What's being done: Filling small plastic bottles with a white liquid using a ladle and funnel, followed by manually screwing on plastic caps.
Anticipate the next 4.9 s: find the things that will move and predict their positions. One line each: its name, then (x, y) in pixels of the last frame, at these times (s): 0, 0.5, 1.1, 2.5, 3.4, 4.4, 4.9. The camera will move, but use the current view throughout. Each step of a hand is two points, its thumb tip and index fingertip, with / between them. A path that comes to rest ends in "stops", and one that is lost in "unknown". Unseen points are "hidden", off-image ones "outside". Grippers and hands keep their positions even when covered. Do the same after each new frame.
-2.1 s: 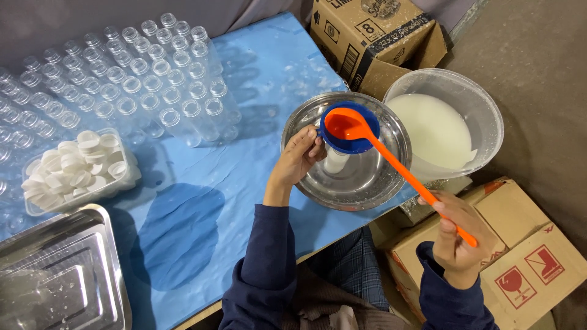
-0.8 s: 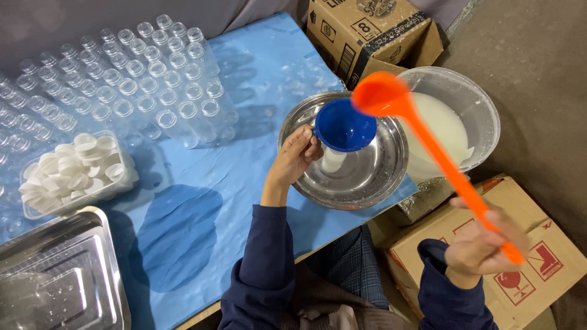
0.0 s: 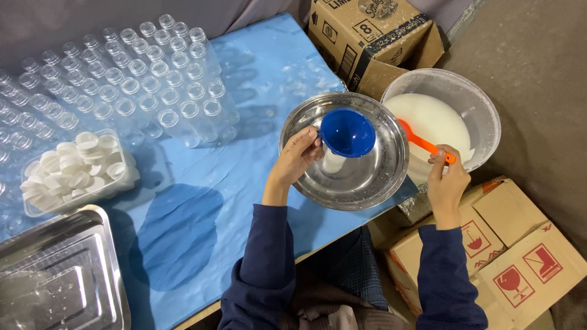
orange plastic ladle: (423, 144) (445, 135) (440, 148) (449, 137) (390, 160) stops
right hand: (443, 151)/(438, 150) (482, 156)/(474, 149) (477, 166)/(470, 160) (530, 182)/(514, 174) (445, 237)/(439, 221) (442, 232)/(434, 215) (439, 226)/(433, 210)

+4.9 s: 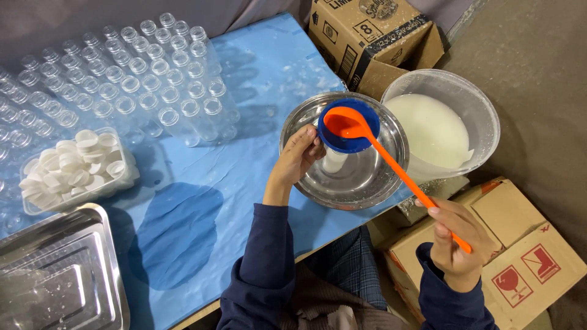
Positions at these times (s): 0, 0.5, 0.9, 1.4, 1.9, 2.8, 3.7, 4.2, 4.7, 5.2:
orange plastic ladle: (389, 159) (441, 142) (467, 120) (427, 145) (453, 133) (468, 126) (416, 155) (390, 160) (395, 157) (389, 161)
right hand: (440, 225)/(434, 209) (508, 231)/(506, 213) (507, 167)/(505, 157) (450, 155)/(444, 150) (496, 159)/(487, 154) (526, 165)/(515, 158) (485, 201)/(474, 190) (445, 226)/(434, 210) (447, 231)/(441, 216) (441, 230)/(434, 214)

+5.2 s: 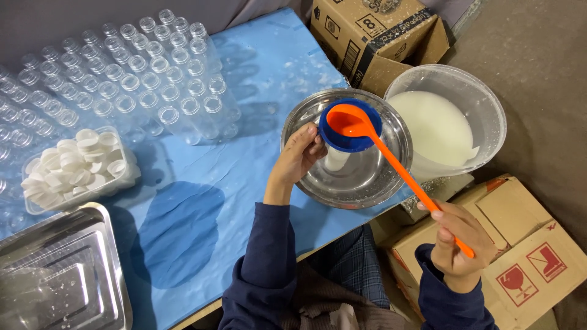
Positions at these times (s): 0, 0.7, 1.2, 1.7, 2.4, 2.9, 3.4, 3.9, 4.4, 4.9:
orange plastic ladle: (392, 159) (392, 161) (473, 123) (433, 140) (459, 129) (453, 141) (447, 145) (458, 137) (403, 157) (395, 154)
right hand: (445, 230)/(437, 214) (447, 228)/(436, 212) (526, 179)/(520, 167) (457, 151)/(451, 146) (500, 158)/(490, 152) (497, 165)/(485, 162) (487, 166)/(476, 162) (527, 186)/(514, 176) (464, 207)/(457, 193) (442, 231)/(433, 214)

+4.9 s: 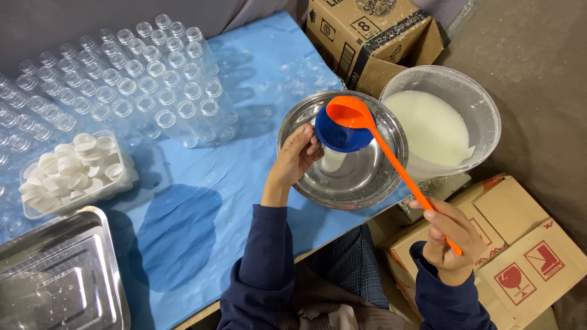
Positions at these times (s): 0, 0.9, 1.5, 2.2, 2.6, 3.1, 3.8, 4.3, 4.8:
orange plastic ladle: (389, 154) (389, 155) (457, 122) (420, 145) (449, 130) (441, 144) (459, 130) (404, 158) (394, 159)
right hand: (437, 230)/(428, 213) (443, 225)/(435, 210) (512, 185)/(494, 170) (443, 152)/(438, 151) (485, 157)/(478, 150) (485, 163)/(473, 160) (536, 173)/(519, 167) (478, 189)/(462, 182) (451, 227)/(439, 211)

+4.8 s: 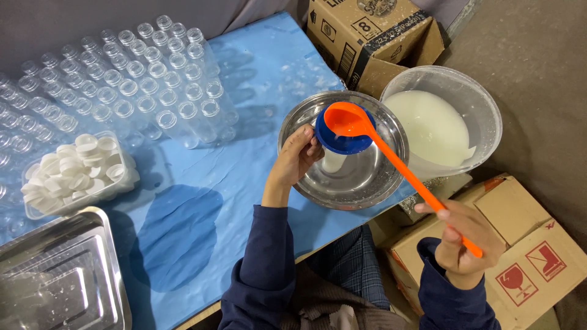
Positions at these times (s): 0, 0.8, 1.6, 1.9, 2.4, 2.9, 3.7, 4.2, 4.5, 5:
orange plastic ladle: (394, 159) (389, 168) (393, 160) (467, 129) (436, 138) (445, 134) (450, 139) (446, 138) (452, 137) (461, 128)
right hand: (451, 228)/(440, 211) (444, 236)/(434, 219) (460, 229)/(444, 210) (528, 206)/(531, 189) (459, 149)/(455, 145) (481, 153)/(475, 148) (498, 159)/(486, 157) (494, 163)/(483, 161) (500, 162)/(488, 159) (544, 173)/(527, 167)

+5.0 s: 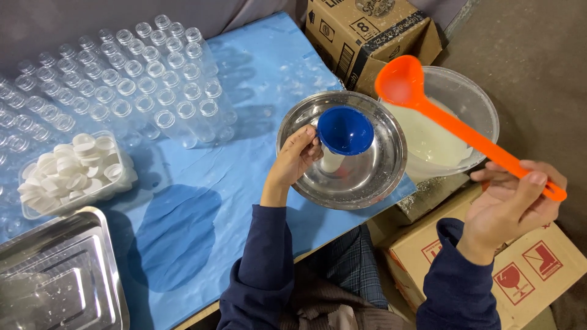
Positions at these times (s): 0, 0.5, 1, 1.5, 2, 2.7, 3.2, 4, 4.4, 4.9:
orange plastic ladle: (459, 128) (405, 155) (388, 169) (384, 171) (439, 144) (374, 143) (374, 135) (356, 154) stops
blue plastic funnel: (345, 131) (341, 137) (344, 130) (343, 127) (338, 119) (315, 125) (321, 128) (313, 136) (310, 141) (310, 141)
small plastic bottle of white liquid: (331, 161) (331, 161) (331, 161) (331, 161) (331, 161) (331, 161) (331, 161) (332, 157) (344, 164) (308, 190)
left hand: (312, 130)/(312, 144) (308, 129)/(311, 144) (308, 129)/(310, 145) (306, 129)/(308, 146) (302, 128)/(305, 143) (296, 119)/(306, 126) (316, 129)/(321, 140) (311, 126)/(325, 152) (276, 118)/(295, 121) (320, 195)/(308, 153)
right hand: (540, 173)/(523, 166) (474, 205)/(463, 191) (441, 236)/(432, 224) (432, 244)/(419, 232) (504, 230)/(503, 214) (419, 148)/(419, 142) (412, 136)/(438, 121) (324, 156)/(337, 139) (340, 152)/(355, 132) (316, 165)/(335, 145)

